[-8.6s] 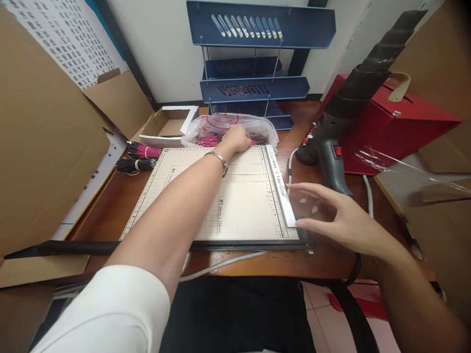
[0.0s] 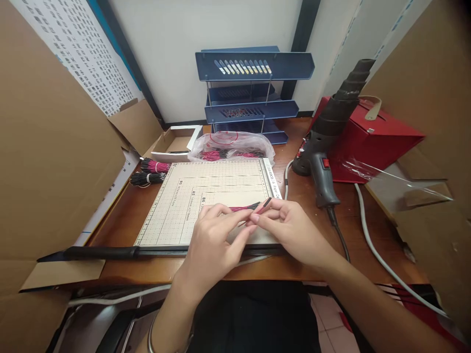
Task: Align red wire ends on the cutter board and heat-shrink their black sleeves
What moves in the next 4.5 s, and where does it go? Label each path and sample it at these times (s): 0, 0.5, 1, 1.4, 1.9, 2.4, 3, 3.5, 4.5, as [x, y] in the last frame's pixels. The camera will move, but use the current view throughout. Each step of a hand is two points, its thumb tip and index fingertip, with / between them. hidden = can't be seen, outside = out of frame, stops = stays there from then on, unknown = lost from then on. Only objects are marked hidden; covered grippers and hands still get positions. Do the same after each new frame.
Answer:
bunch of red wires with black sleeves: [245, 208] [245, 208] [247, 210] [249, 207] [255, 208] [252, 207] [260, 204] [256, 205] [259, 207]
left hand: [250, 223]/[255, 211] [236, 216]/[240, 215] [243, 218]/[246, 213] [265, 236]/[256, 211] [267, 233]/[258, 209] [262, 226]/[258, 206] [273, 223]/[268, 200] [285, 244]/[274, 213] [274, 236]/[259, 205]
right hand: [249, 219]/[251, 219] [268, 211]/[269, 206] [258, 212]/[254, 210] [263, 212]/[262, 208] [271, 209]/[270, 211] [273, 207]/[274, 209] [275, 208]/[271, 209] [279, 206]/[272, 206] [276, 204]/[269, 206]

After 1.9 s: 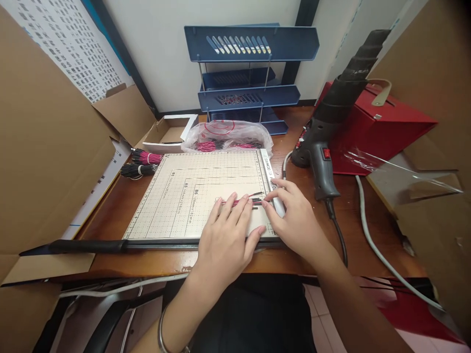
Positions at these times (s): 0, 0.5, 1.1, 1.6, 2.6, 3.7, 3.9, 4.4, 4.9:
left hand: [261, 226]/[253, 202] [256, 219]/[252, 199] [268, 216]/[263, 193] [279, 238]/[269, 206] [268, 229]/[253, 198] [251, 156]/[249, 159] [245, 146]/[246, 145] [250, 146]/[245, 146] [245, 144]/[245, 144]
right hand: [266, 202]/[265, 204] [268, 200]/[269, 202] [270, 201]/[266, 202] [274, 199]/[267, 199] [271, 197]/[264, 199] [272, 199]/[263, 195] stops

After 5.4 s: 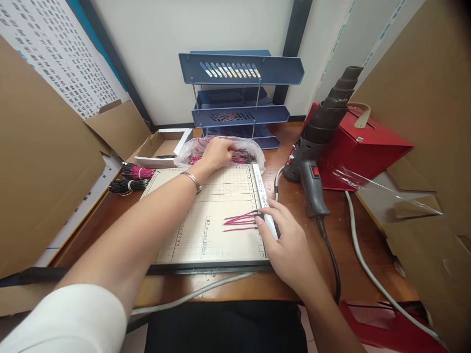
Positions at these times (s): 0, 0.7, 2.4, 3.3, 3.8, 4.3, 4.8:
bunch of red wires with black sleeves: [241, 222] [241, 222] [241, 222] [241, 222] [241, 222] [241, 222] [251, 220]
small bunch of red wires with black sleeves: [237, 153] [246, 205] [242, 217] [242, 217] [242, 217] [242, 217] hidden
single red wire with black sleeve: hidden hidden [241, 189] [242, 179] [242, 160] hidden hidden
left hand: [232, 151]/[237, 152] [240, 208]/[246, 206] [244, 160]/[239, 162] [241, 182]/[238, 176] [239, 160]/[237, 164] [239, 154]/[240, 158] [255, 234]/[248, 210]
right hand: [260, 219]/[256, 213] [266, 224]/[260, 204] stops

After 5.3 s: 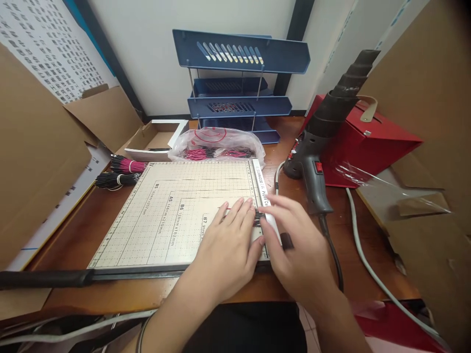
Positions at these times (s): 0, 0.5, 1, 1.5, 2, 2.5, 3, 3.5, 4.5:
bunch of red wires with black sleeves: [256, 217] [257, 219] [251, 218] [253, 221] [249, 220] [241, 220] stops
single red wire with black sleeve: hidden hidden hidden hidden hidden [252, 216] [252, 246] [250, 245] [242, 230]
left hand: [262, 236]/[256, 207] [269, 238]/[264, 206] [261, 249]/[253, 215] [255, 243]/[253, 213] [243, 218]/[246, 223] [248, 220]/[253, 219] [246, 247]/[254, 253] [244, 244]/[239, 259] [231, 242]/[230, 242]
right hand: [272, 228]/[260, 217] [312, 265]/[289, 233] [265, 213]/[255, 209] [265, 214]/[257, 211] [260, 218]/[256, 221] [263, 217]/[257, 223] [261, 243]/[259, 254] [259, 241]/[260, 253] [256, 216]/[251, 218]

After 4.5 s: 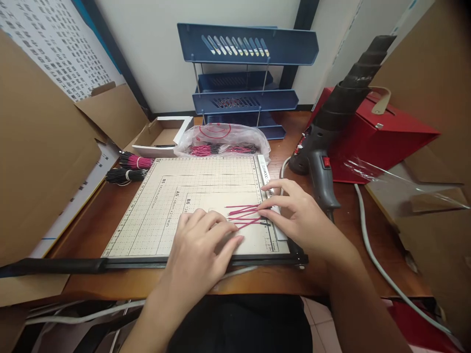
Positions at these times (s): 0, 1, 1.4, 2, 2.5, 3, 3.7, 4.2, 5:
single red wire with black sleeve: [248, 224] [246, 220] [251, 218] [280, 221] [257, 218] [246, 225] [242, 229] [240, 232] [245, 235]
left hand: [237, 235]/[236, 235] [229, 225]/[230, 228] [229, 226]/[231, 218] [242, 227]/[247, 223] [241, 226]/[248, 219] [224, 231]/[233, 231] [222, 233]/[231, 233] [226, 237]/[232, 236] [228, 235]/[232, 241]
right hand: [262, 210]/[257, 212] [263, 219]/[262, 226] [274, 214]/[271, 222] [303, 219]/[299, 227] [280, 215]/[276, 221] [262, 225]/[252, 225] [256, 226]/[248, 228] [255, 227]/[250, 232] [261, 235]/[264, 245]

